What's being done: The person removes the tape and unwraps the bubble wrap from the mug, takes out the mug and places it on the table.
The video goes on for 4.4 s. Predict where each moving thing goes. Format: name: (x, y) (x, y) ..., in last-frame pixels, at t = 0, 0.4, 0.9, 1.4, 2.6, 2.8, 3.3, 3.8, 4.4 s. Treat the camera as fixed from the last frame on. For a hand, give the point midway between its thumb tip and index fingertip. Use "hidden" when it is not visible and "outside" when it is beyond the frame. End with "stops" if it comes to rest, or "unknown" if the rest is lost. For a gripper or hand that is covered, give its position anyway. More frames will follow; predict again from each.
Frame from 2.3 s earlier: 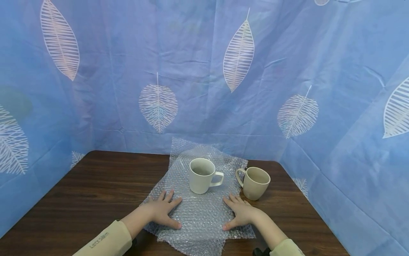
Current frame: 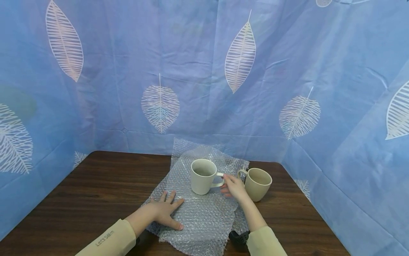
white ceramic mug: (203, 176) (203, 177) (203, 176) (203, 177) (203, 178) (203, 177) (205, 176) (208, 172) (215, 167)
right hand: (228, 176) (225, 177) (225, 180) (224, 181) (225, 184) (225, 183) (227, 182) (231, 179) (237, 175)

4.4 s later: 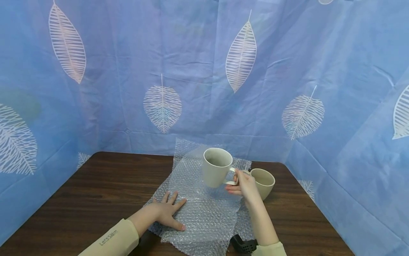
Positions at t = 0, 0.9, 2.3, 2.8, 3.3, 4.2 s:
white ceramic mug: (217, 168) (231, 162) (250, 160) (259, 160) (269, 160) (288, 162)
right hand: (240, 175) (257, 171) (276, 171) (284, 170) (295, 172) (312, 177)

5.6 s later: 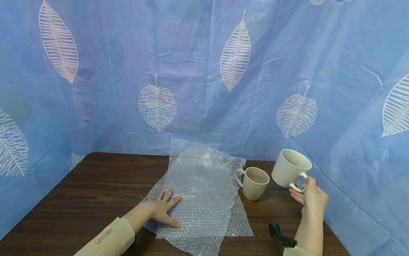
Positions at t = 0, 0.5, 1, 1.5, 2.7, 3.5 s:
white ceramic mug: (290, 168) (289, 171) (286, 174) (285, 178) (281, 183) (281, 183)
right hand: (309, 183) (307, 186) (304, 188) (302, 191) (297, 197) (297, 196)

